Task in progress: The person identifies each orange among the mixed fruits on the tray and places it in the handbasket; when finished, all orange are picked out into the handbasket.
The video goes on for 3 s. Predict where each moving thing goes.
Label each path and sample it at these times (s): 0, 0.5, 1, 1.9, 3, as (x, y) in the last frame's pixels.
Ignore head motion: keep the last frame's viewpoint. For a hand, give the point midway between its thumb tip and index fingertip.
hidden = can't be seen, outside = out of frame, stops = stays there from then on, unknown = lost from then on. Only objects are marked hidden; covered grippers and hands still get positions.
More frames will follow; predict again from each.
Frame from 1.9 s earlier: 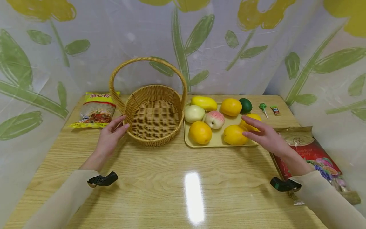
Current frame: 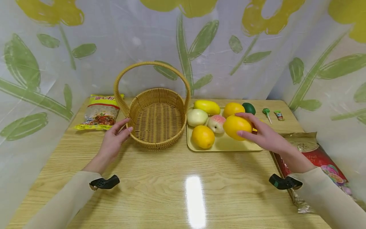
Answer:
orange: (237, 127) (220, 119) (184, 118) (153, 105) (146, 107)
right hand: (232, 123) (213, 114) (175, 111) (146, 100) (144, 105)

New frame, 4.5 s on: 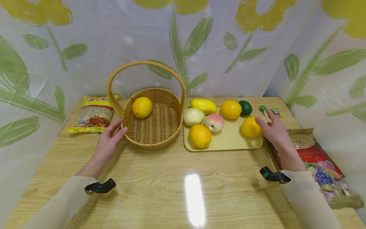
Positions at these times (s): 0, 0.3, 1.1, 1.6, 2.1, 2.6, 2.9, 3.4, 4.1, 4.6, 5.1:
orange: (251, 127) (251, 127) (248, 126) (247, 126) (243, 117) (226, 118) (209, 120) (179, 114) (161, 104) (160, 109) (161, 108)
right hand: (255, 112) (252, 115) (240, 120) (237, 120) (233, 112) (216, 113) (200, 114) (169, 107) (152, 96) (153, 102) (155, 103)

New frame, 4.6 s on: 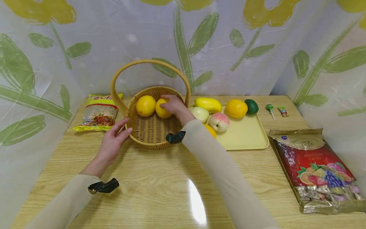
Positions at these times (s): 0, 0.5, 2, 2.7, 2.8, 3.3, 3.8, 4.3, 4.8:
orange: (210, 132) (210, 132) (210, 132) (210, 132) (210, 132) (208, 136) (208, 137) (209, 139) (210, 128)
right hand: (157, 101) (159, 102) (214, 123) (209, 131) (208, 131) (200, 131) (197, 132) (197, 133) (198, 120)

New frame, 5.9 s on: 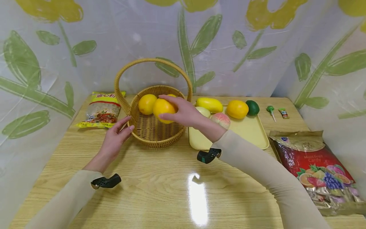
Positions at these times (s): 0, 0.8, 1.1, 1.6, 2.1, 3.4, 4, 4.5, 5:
orange: (165, 111) (146, 121) (147, 124) stops
right hand: (155, 106) (137, 116) (137, 119) (139, 120) (140, 120) (221, 106) (244, 100) (237, 97) (228, 103)

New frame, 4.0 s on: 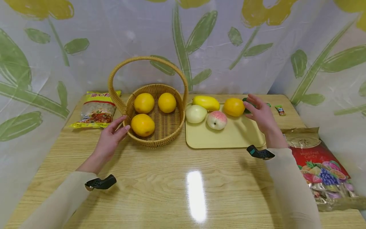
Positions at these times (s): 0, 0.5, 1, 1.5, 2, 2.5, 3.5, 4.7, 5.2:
orange: (234, 107) (234, 107) (232, 107) (232, 108) (231, 110) (235, 114) (240, 123) (212, 113) (179, 105)
right hand: (241, 98) (234, 95) (224, 101) (223, 104) (223, 105) (226, 109) (231, 117) (208, 103) (173, 97)

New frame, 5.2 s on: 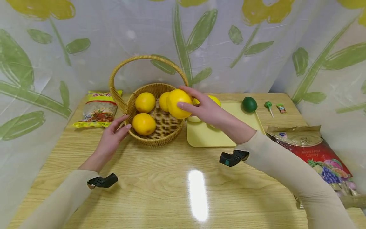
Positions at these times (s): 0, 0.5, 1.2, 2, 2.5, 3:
orange: (180, 104) (165, 104) (164, 118) (167, 121) stops
right hand: (174, 96) (158, 96) (154, 112) (156, 115) (159, 114) (168, 115)

